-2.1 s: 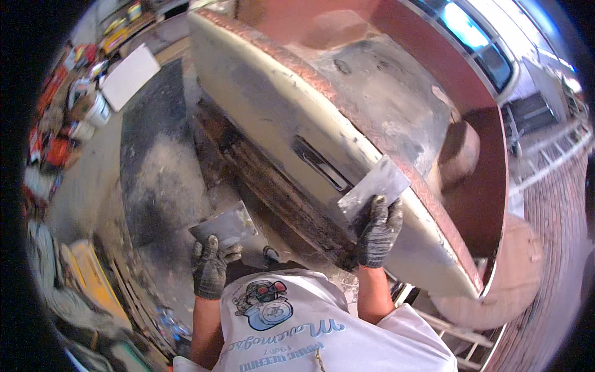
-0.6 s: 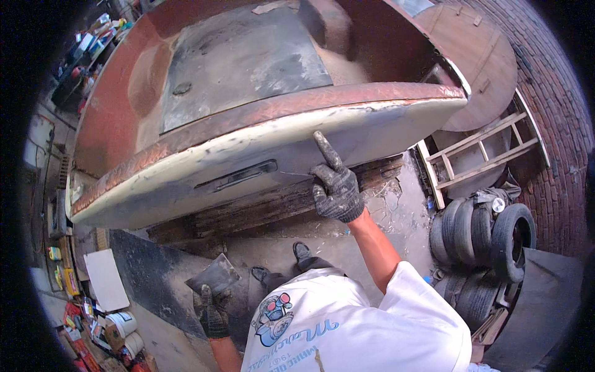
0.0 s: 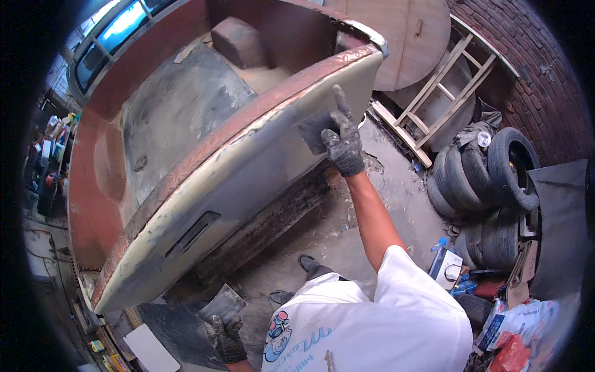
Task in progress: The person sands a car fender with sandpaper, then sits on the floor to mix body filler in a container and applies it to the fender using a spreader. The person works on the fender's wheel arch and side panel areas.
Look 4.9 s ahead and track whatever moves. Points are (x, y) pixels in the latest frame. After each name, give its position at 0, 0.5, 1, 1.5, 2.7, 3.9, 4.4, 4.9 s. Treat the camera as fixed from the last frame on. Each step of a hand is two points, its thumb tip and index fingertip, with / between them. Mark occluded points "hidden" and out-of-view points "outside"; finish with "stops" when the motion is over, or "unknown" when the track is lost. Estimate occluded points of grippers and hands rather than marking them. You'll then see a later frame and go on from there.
small metal putty spreader: (317, 132) (310, 131) (291, 148) (354, 121) (347, 161) (242, 366) (245, 353) (245, 359)
small metal putty spreader: (223, 307) (225, 304) (228, 305) (225, 305) (226, 297) outside (259, 370) outside
left hand: (214, 318)/(208, 312) (218, 316)/(209, 310) (217, 317)/(213, 310) (215, 316)/(212, 308) (220, 310)/(209, 302) outside/(263, 371) outside/(271, 370) outside/(257, 367)
right hand: (329, 133)/(328, 120) (325, 131)/(323, 122) (311, 147)/(307, 138) (359, 120)/(358, 108) (353, 160)/(352, 156) (246, 363)/(241, 355) (249, 358)/(244, 345) (256, 361)/(246, 354)

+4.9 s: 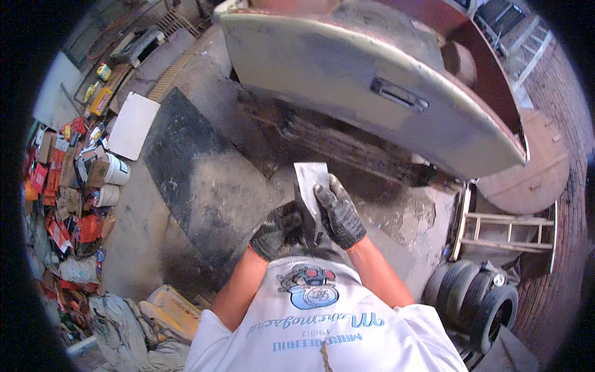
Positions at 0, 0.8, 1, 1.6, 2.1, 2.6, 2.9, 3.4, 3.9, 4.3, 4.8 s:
small metal putty spreader: (312, 186) (321, 210) (366, 215) (413, 263) (448, 283) (479, 268) (483, 243) (526, 222) (531, 192) (526, 170) (526, 141)
small metal putty spreader: (303, 216) (300, 207) (331, 236) (392, 270) (447, 293) (477, 265) (494, 231) (523, 211) (523, 183) (521, 161) (522, 132)
left hand: (297, 214)/(304, 205) (299, 245)/(305, 224) (323, 245)/(332, 227) (394, 261)/(397, 261) (450, 293)/(446, 294) (483, 263)/(481, 265) (496, 228)/(495, 230) (524, 217)/(522, 207) (524, 192)/(523, 183) (522, 172)/(522, 163) (524, 137)/(521, 130)
right hand: (321, 198)/(321, 184) (329, 216)/(342, 206) (352, 219)/(362, 212) (408, 271)/(414, 259) (439, 287)/(451, 281) (477, 272)/(481, 267) (483, 247)/(483, 244) (521, 225)/(527, 219) (530, 192)/(529, 188) (527, 175)/(524, 172) (527, 145)/(525, 138)

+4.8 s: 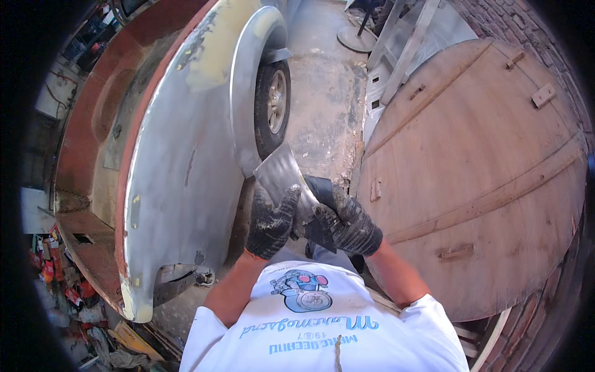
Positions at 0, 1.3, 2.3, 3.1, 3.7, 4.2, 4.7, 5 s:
small metal putty spreader: (321, 195) (357, 35) (390, 41) (324, 38) (337, 17) (333, 4) outside (328, 2)
small metal putty spreader: (283, 180) (342, 61) (285, 77) (332, 68) (309, 33) (317, 16) (315, 16) (314, 22)
long steel spreader blade: (276, 56) (276, 56) (276, 59) (311, 14) outside outside outside outside
left hand: (295, 194)/(282, 172) (337, 56)/(339, 57) (278, 73)/(285, 73) (312, 58)/(309, 65) (298, 19)/(299, 23) (306, 3)/(303, 8) (300, 4)/(298, 6) (299, 8)/(297, 11)
right hand: (314, 216)/(315, 187) (356, 39)/(356, 33) (387, 38)/(384, 38) (326, 37)/(322, 38) (339, 18)/(335, 15) (335, 6)/(330, 4) outside (329, 3)/(323, 0)

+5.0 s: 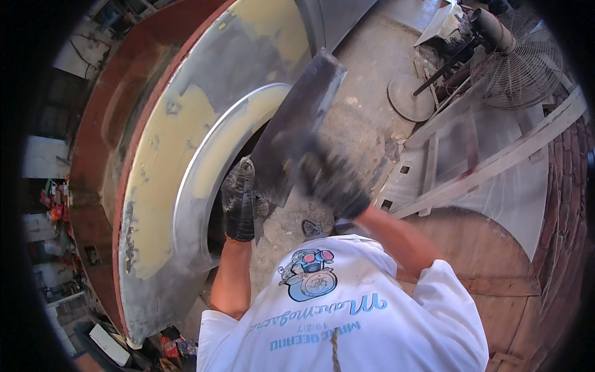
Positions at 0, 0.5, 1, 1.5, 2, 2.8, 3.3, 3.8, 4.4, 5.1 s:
small metal putty spreader: (305, 158) (299, 169) (272, 207) (324, 135) (376, 127) (344, 138) (330, 142) (277, 173) (304, 155) (278, 168)
small metal putty spreader: (260, 214) (240, 231) (232, 226) (286, 192) (243, 255) (255, 269) (256, 271) (266, 256) (273, 257) (265, 260)
long steel spreader blade: (297, 123) (274, 131) (294, 120) (299, 123) (315, 191) (305, 182) (298, 188) (338, 162) (310, 170) (315, 168)
left hand: (246, 172)/(252, 164) (228, 181)/(241, 169) (241, 180)/(260, 163) (296, 186)/(297, 175) (266, 211)/(268, 201) (275, 221)/(275, 203) (274, 223)/(277, 203) (280, 205)/(284, 189) (296, 210)/(295, 179) (285, 219)/(294, 204)
right hand: (303, 167)/(298, 148) (309, 177)/(305, 158) (299, 194)/(289, 171) (326, 143)/(327, 136) (373, 143)/(374, 130) (344, 136)/(350, 113) (334, 144)/(345, 123) (291, 184)/(294, 158) (307, 167)/(315, 141) (287, 182)/(285, 158)

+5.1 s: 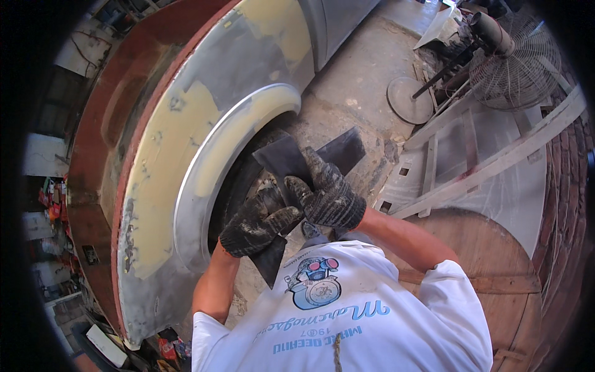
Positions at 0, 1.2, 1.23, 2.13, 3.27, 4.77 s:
small metal putty spreader: (284, 166) (353, 133) (364, 131) (332, 162) (299, 181) (304, 124)
small metal putty spreader: (270, 259) (254, 270) (254, 270) (263, 246) (264, 199) hidden
long steel spreader blade: (321, 166) (292, 196) (293, 192) (311, 167) (300, 139) (289, 111)
left hand: (290, 217)/(299, 201) (278, 225)/(280, 201) (278, 225)/(279, 200) (269, 212)/(262, 182) (250, 191)/(244, 173) (255, 161)/(247, 145)
right hand: (292, 179)/(291, 155) (328, 157)/(332, 138) (330, 152)/(334, 136) (336, 170)/(329, 155) (314, 173)/(307, 157) (317, 137)/(314, 122)

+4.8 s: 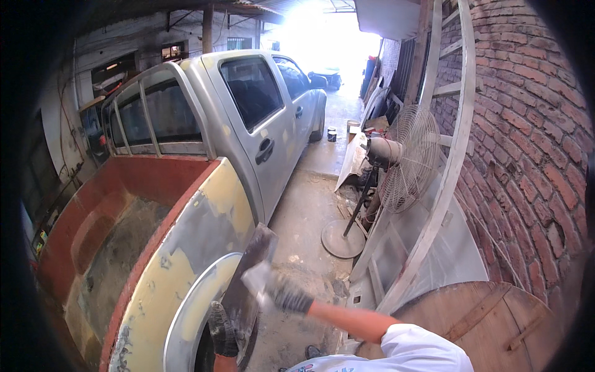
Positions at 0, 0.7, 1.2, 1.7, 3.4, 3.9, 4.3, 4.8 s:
small metal putty spreader: (259, 283) (239, 325) (288, 288) (283, 269) (257, 313) outside outside outside
small metal putty spreader: hidden (215, 338) (257, 334) (270, 341) outside outside hidden hidden
long steel spreader blade: (247, 274) (236, 262) (201, 285) (185, 297) (243, 331) outside outside hidden
left hand: (229, 312)/(220, 301) (212, 305)/(222, 295) (257, 310)/(257, 304) (259, 305)/(260, 304) (249, 353)/(246, 335) outside unknown
right hand: (272, 291)/(267, 281) (254, 313)/(246, 296) (295, 292)/(285, 285) (285, 293)/(281, 275) (267, 311)/(259, 319) outside outside outside

